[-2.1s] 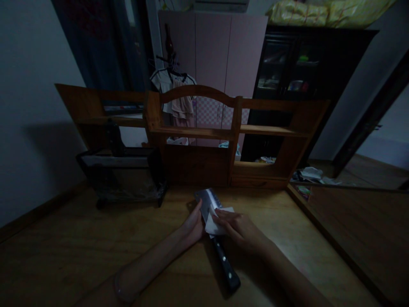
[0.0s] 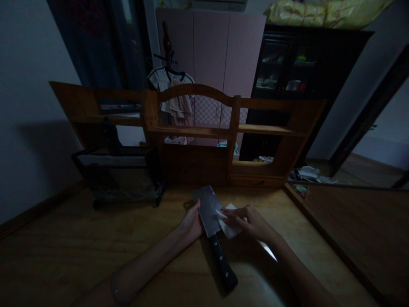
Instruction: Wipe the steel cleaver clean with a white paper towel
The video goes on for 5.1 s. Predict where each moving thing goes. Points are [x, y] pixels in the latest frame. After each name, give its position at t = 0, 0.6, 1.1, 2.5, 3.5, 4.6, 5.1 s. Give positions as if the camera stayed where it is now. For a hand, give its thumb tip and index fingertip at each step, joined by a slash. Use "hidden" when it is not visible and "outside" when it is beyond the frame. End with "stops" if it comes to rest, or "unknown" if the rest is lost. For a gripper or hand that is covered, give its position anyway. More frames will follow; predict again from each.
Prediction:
white paper towel: [229, 222] [216, 216] [217, 216] [218, 217] [223, 209] [176, 203] [185, 207]
right hand: [231, 217]/[223, 219] [222, 226]/[214, 210] [224, 229]/[215, 213] [226, 227]/[217, 214] [231, 212]/[225, 210] [190, 202]/[185, 193] [210, 211]/[208, 220]

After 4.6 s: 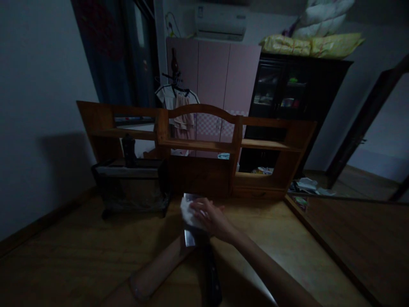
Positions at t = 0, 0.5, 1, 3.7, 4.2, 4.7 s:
steel cleaver with black handle: hidden hidden [214, 240] [229, 258] stops
white paper towel: [190, 213] [197, 217] [203, 221] [226, 219] [223, 218] [222, 220]
right hand: [199, 213]/[194, 204] [218, 222]/[216, 231] [215, 230]/[213, 217] [188, 257]/[179, 230] unknown

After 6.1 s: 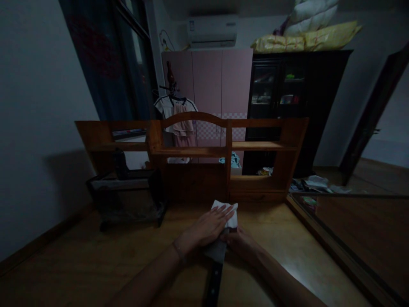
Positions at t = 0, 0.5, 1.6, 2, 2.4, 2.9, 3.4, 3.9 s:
white paper towel: [225, 214] [219, 213] [230, 220] [221, 217] [228, 222] [220, 215] [230, 223] [223, 214]
left hand: [226, 223]/[236, 213] [219, 219]/[228, 209] [229, 226]/[239, 215] [217, 225]/[226, 215] [224, 230]/[236, 220] [215, 219]/[226, 210] [227, 230]/[239, 221] [220, 216]/[229, 208]
right hand: [222, 238]/[220, 224] [223, 240]/[223, 219] [223, 240]/[221, 222] [223, 241]/[223, 214] [223, 240]/[223, 218] [223, 240]/[223, 213] [223, 240]/[221, 221] [223, 241]/[223, 219]

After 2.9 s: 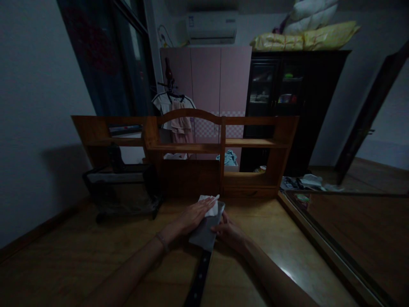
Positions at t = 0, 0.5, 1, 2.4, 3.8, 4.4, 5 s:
white paper towel: [209, 206] [216, 212] [212, 205] [209, 210] [207, 212] [210, 210] [207, 206]
left hand: [207, 211]/[218, 203] [217, 221]/[229, 213] [212, 209]/[221, 202] [210, 219]/[219, 209] [207, 221]/[217, 211] [208, 217]/[216, 208] [207, 217]/[212, 203]
right hand: [213, 231]/[215, 206] [214, 231]/[213, 213] [213, 231]/[214, 212] [225, 204]/[213, 205] stops

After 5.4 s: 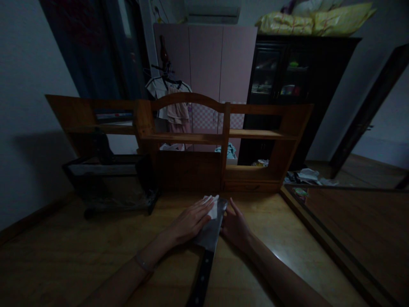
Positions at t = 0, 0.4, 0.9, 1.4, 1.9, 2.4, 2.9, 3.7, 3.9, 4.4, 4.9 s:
steel cleaver with black handle: [208, 240] [211, 245] [211, 242] [212, 241] [211, 242] [212, 246] [212, 247] [212, 246] stops
white paper towel: [210, 207] [219, 223] [208, 223] [206, 216] [210, 221] [219, 226] [219, 223] [220, 220] [220, 220] [221, 217] [217, 220]
left hand: [211, 218]/[218, 204] [220, 236]/[231, 220] [209, 224]/[223, 222] [204, 218]/[218, 214] [205, 223]/[220, 218] [213, 240]/[230, 230] [215, 232]/[223, 221] [216, 228]/[227, 219] [217, 229]/[228, 218] [218, 233]/[228, 217] [216, 227]/[225, 216]
right hand: [229, 200]/[217, 203] [231, 199]/[220, 206] [230, 201]/[219, 204] [229, 203]/[221, 205] [228, 209]/[220, 206] [228, 207]/[221, 208] stops

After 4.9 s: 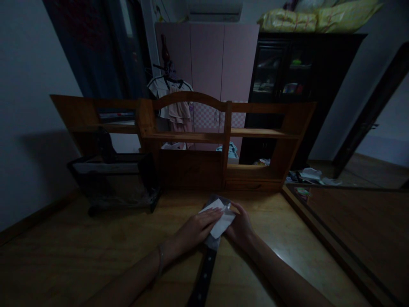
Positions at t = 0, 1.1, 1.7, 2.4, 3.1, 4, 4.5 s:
white paper towel: [218, 218] [222, 217] [216, 209] [226, 228] [219, 214] [218, 223] hidden
left hand: [217, 225]/[226, 214] [218, 231]/[227, 213] [216, 225]/[219, 204] [226, 245]/[236, 223] [220, 228]/[224, 209] [213, 225]/[226, 219] unknown

